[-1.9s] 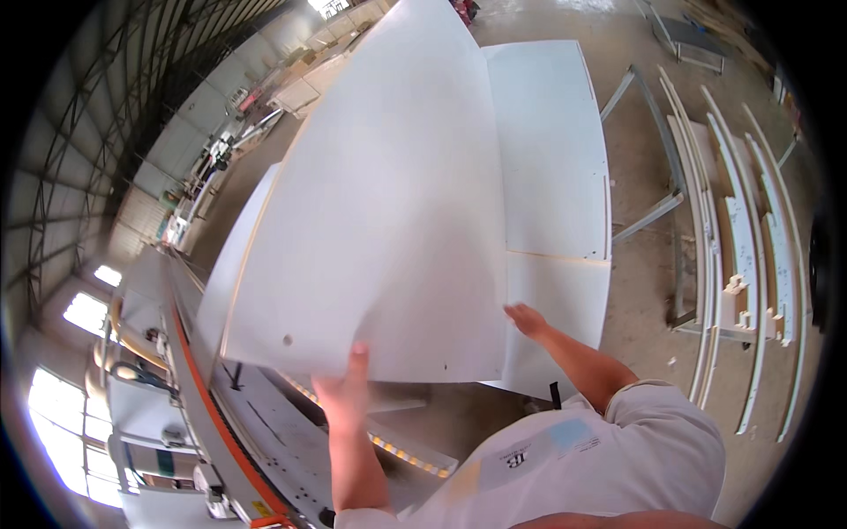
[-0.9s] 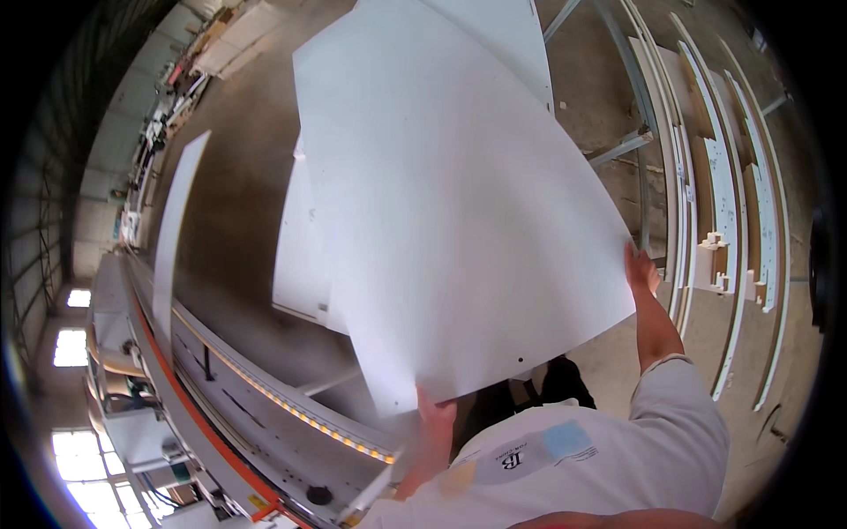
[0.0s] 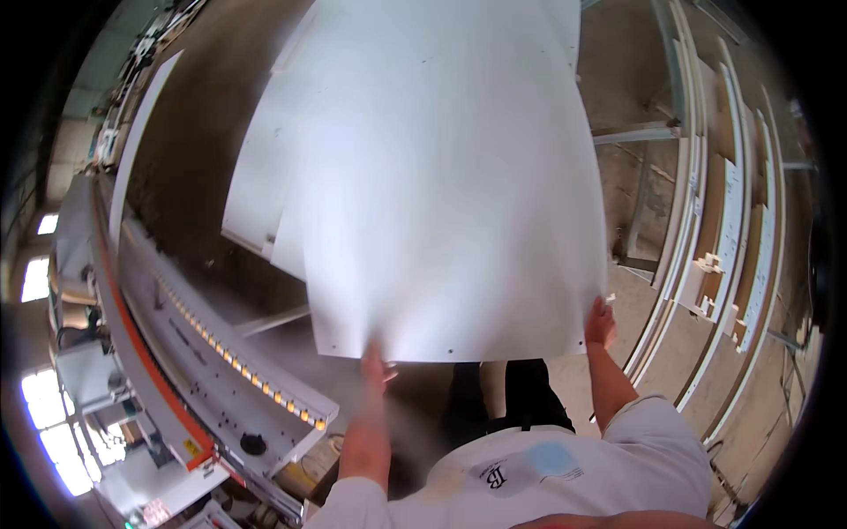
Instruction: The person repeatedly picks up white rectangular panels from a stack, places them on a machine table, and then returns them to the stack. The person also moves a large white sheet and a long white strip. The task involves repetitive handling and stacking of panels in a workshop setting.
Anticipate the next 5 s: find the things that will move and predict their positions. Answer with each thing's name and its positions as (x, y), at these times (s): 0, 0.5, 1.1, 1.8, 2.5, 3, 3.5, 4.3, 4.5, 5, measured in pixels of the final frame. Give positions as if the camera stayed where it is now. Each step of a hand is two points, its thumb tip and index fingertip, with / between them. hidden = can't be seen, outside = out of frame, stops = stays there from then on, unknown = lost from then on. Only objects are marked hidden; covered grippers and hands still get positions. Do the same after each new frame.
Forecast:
large white panel: (443, 159) (438, 144) (435, 135) (369, 308) (311, 510) (306, 500) (323, 401) (299, 396) (299, 400) (304, 418)
left hand: (372, 341)/(383, 348) (399, 341)/(409, 348) (443, 360)/(442, 358) (389, 448)/(397, 449) (354, 526)/(366, 523) outside (381, 509)/(364, 515) (383, 504)/(368, 513) (385, 504)/(370, 512) (377, 510)/(365, 517)
right hand: (598, 298)/(600, 311) (542, 329)/(542, 336) (555, 253)/(552, 260) (552, 218)/(548, 221) (469, 458)/(454, 445) (485, 430)/(489, 433) (574, 204)/(565, 214) (558, 192)/(542, 206) (557, 195)/(542, 209) (543, 202)/(531, 218)

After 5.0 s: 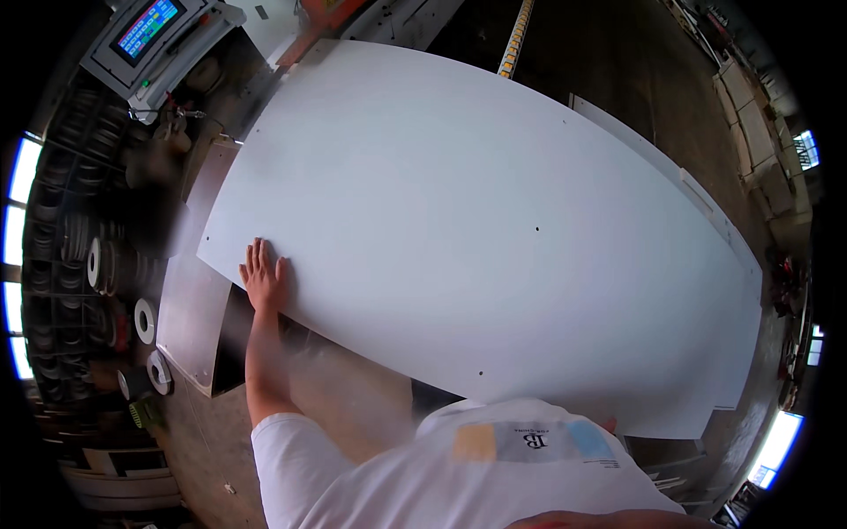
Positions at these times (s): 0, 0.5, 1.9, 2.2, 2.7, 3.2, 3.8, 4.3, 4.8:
large white panel: (510, 225) (479, 205) (495, 122) (523, 104) (621, 84) stops
large white grooved panel: (740, 377) (740, 377) (740, 377) (740, 377) (740, 377) (740, 377) (740, 377) (736, 315) (735, 317)
left hand: (281, 259)/(262, 241) (264, 250)/(248, 234) (320, 128)/(303, 119) (337, 101)/(322, 92) (456, 148)/(464, 136) (532, 257)/(537, 250) (478, 292)/(474, 292) (504, 283)/(494, 285) (520, 301)/(511, 301)
right hand: (611, 394)/(596, 385) (611, 383)/(595, 375) (643, 288)/(630, 284) (634, 269)/(620, 272) (564, 302)/(542, 299) (562, 289)/(528, 271) (609, 374)/(599, 379) (617, 376)/(605, 377) (601, 396)/(584, 391)

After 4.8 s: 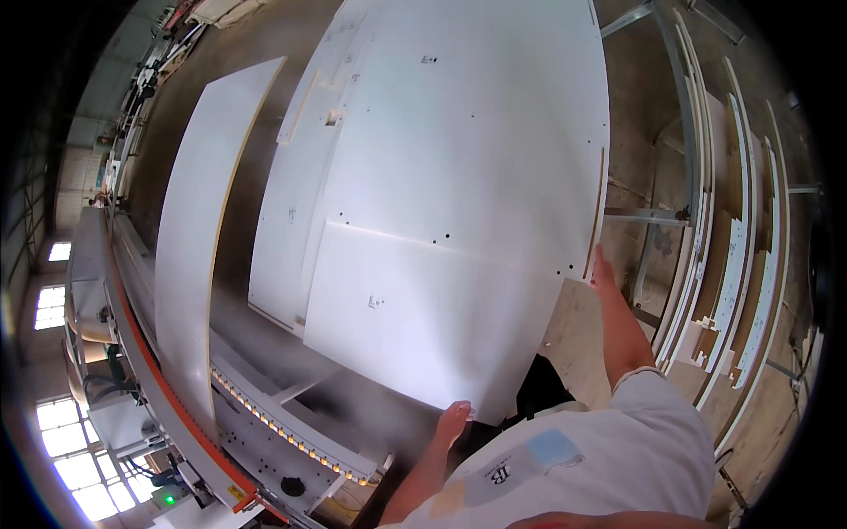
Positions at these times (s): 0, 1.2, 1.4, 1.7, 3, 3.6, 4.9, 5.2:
large white grooved panel: (470, 119) (434, 184) (409, 227) (356, 380) (359, 485) (358, 449) stops
left hand: (467, 405)/(469, 404) (398, 366)/(398, 361) (383, 408)/(382, 403) (359, 476)/(362, 471) outside outside outside outside
right hand: (596, 244)/(587, 264) (580, 180)/(574, 192) (569, 195)/(559, 203) (545, 286)/(527, 283) (564, 366)/(563, 367) (563, 267)/(552, 270) (529, 346)/(525, 334) (523, 357)/(522, 346)

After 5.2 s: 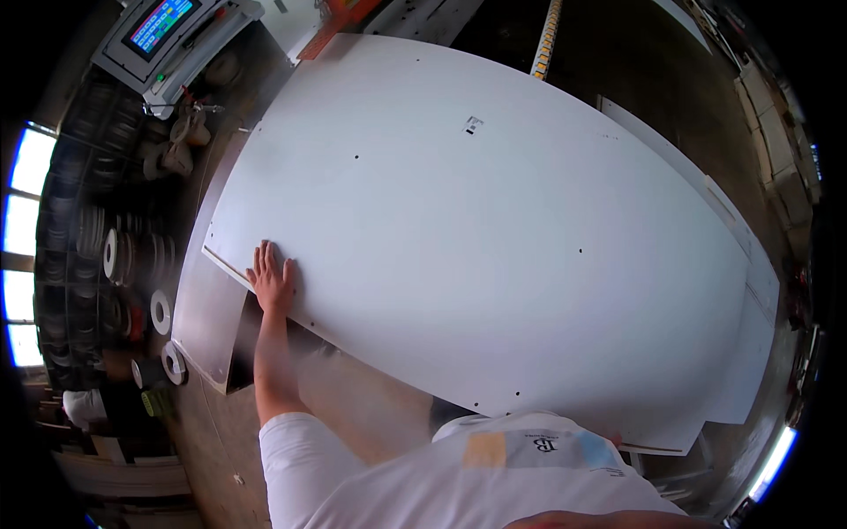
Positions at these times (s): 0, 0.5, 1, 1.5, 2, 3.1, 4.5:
large white grooved panel: (496, 218) (495, 222) (511, 210) (518, 190) (719, 145) stops
air blow gun with long nozzle: (199, 107) (199, 107) (199, 107) (199, 107) (187, 160) (485, 197) (570, 360)
right hand: (622, 415)/(611, 407) (619, 419)/(609, 410) (617, 415)/(606, 407) (619, 395)/(605, 388) (605, 408)/(594, 410) (516, 443)/(508, 441) (519, 429)/(513, 426)

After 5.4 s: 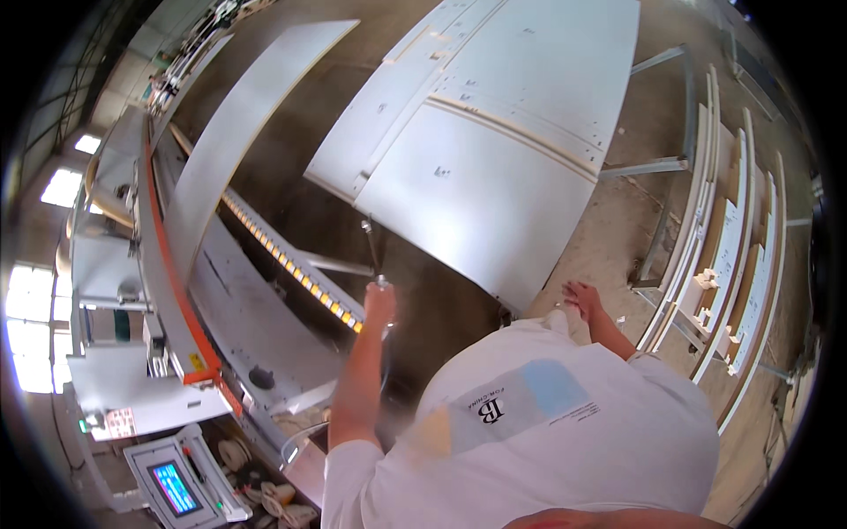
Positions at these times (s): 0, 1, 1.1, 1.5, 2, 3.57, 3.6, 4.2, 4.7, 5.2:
air blow gun with long nozzle: (380, 278) (266, 483) (257, 491) (236, 489) (248, 494) (253, 491) (252, 492) (254, 484) (237, 479) (237, 479)
left hand: (392, 290)/(387, 290) (283, 482)/(280, 484) (270, 487)/(268, 490) (245, 479)/(245, 480) (258, 484)/(257, 492) (257, 485)/(261, 486) (256, 486)/(260, 487) (259, 475)/(256, 477) (272, 391)/(273, 389) (379, 312)/(382, 308)
right hand: (571, 279)/(565, 284) (277, 340)/(269, 346) (267, 359)/(262, 360) (311, 336)/(313, 339) (291, 354)/(288, 350) (427, 294)/(431, 302) (434, 295)/(439, 302) (454, 306)/(457, 306) (516, 321)/(515, 323) (540, 302)/(543, 306)

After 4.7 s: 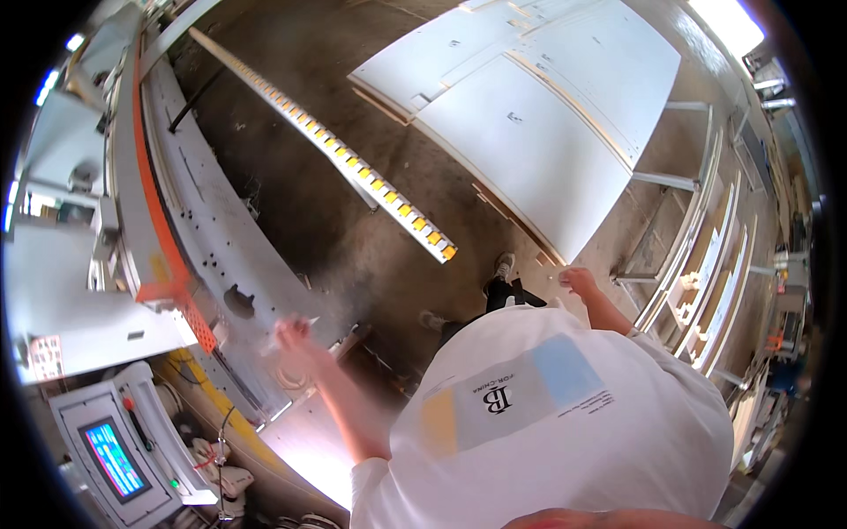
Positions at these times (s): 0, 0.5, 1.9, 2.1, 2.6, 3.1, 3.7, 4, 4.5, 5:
small white panel: (529, 152) (533, 155) (586, 110) (603, 110) (634, 139) (579, 78) (368, 227) (339, 286) (328, 289) (315, 290)
left hand: (285, 325)/(285, 321) (466, 232)/(465, 230) (601, 160)/(597, 174) (634, 170)/(628, 187) (550, 166)/(563, 181) (489, 147)/(506, 145) (395, 333)/(403, 310) (384, 377)/(385, 356) (422, 329)/(438, 310) (389, 334)/(406, 318)
right hand: (563, 274)/(559, 277) (564, 267)/(563, 272) (629, 229)/(640, 215) (642, 241)/(644, 233) (686, 256)/(702, 232) (699, 201)/(689, 201) (502, 133)/(496, 147) (430, 168)/(436, 179) (454, 218)/(476, 212) (422, 225)/(446, 219)

